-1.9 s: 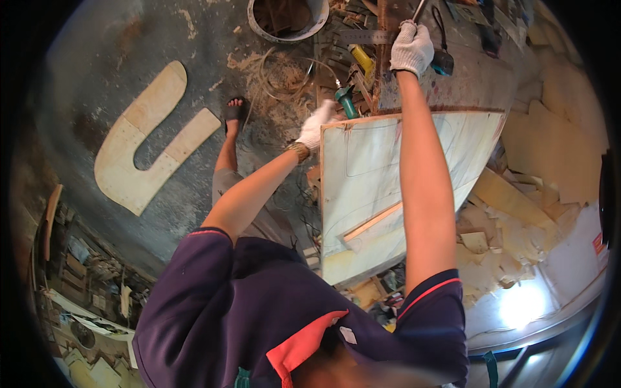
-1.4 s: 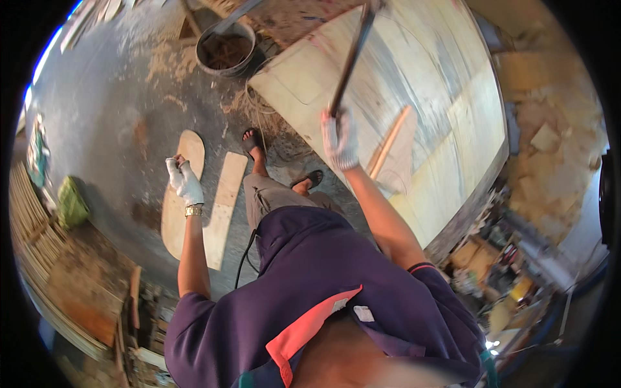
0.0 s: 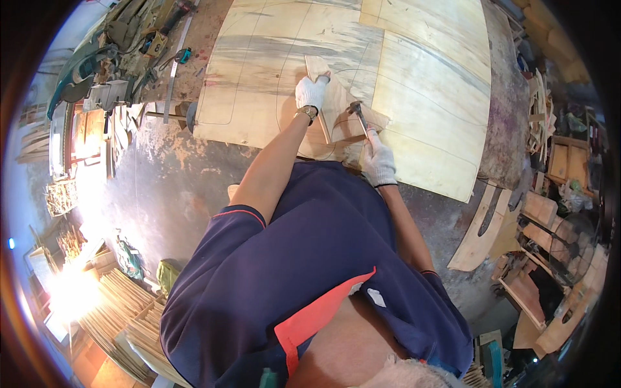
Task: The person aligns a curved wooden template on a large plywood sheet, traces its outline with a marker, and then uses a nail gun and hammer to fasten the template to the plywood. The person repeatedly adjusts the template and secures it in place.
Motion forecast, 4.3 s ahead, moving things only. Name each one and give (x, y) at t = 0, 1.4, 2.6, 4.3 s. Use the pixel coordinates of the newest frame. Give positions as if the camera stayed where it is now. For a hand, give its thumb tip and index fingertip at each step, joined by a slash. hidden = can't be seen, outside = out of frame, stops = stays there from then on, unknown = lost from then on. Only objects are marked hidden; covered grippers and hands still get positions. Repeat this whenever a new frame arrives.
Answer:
metal claw hammer: (365, 127) (410, 125) (340, 111) (358, 131)
curved triangular wooden template: (338, 105) (338, 86) (308, 99) (309, 96)
left hand: (331, 73)/(316, 84) (335, 61)/(319, 61) (308, 141)/(314, 133) (306, 136)/(304, 127)
right hand: (370, 140)/(372, 122) (404, 141)/(410, 127) (349, 120)/(346, 107) (362, 140)/(366, 139)

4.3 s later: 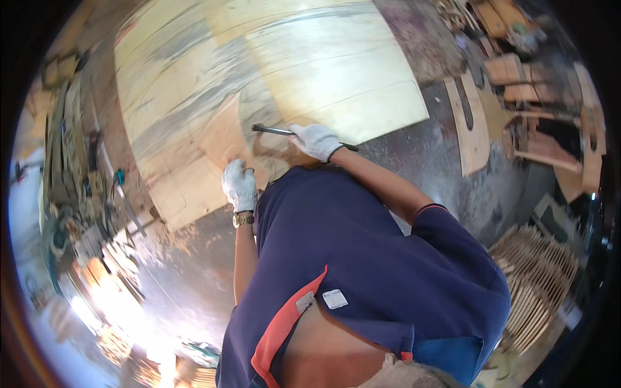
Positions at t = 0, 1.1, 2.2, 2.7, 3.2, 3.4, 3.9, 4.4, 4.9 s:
metal claw hammer: (286, 133) (376, 139) (285, 150) (226, 165) (253, 184) (285, 197) (336, 204) (345, 172) (341, 151)
curved triangular wooden template: (225, 139) (223, 143) (193, 122) (191, 121) (191, 121) (191, 121) (191, 121) hidden hidden
large plywood sheet: (247, 82) (247, 82) (247, 82) (247, 82) (247, 82) (247, 82) (247, 82) (247, 82) (253, 67)
left hand: (250, 169)/(243, 163) (335, 156)/(331, 119) (192, 157)/(174, 149) (189, 161)/(178, 158) (191, 166)/(179, 162) (195, 169)/(182, 163) (310, 137)/(312, 113) (407, 108)/(414, 101) (426, 102)/(423, 95)
right hand: (295, 137)/(299, 133) (381, 154)/(386, 139) (295, 160)/(293, 151) (232, 178)/(235, 171) (261, 193)/(268, 190) (289, 208)/(293, 204) (331, 215)/(333, 212) (342, 186)/(336, 185) (339, 162)/(333, 158)

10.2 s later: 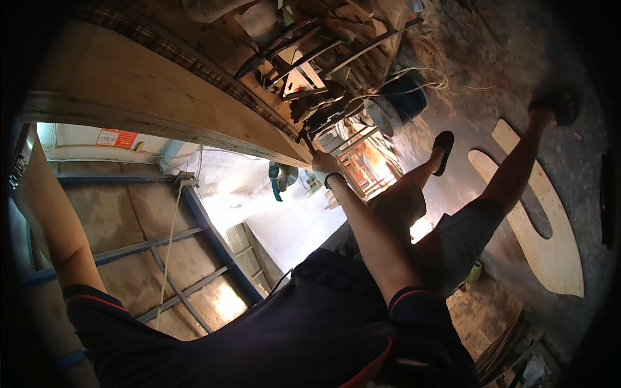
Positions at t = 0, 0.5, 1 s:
metal claw hammer: (310, 146) (337, 132) (575, 276)
right hand: (313, 154)/(314, 154) (340, 143)/(340, 147) (581, 255)/(587, 247)

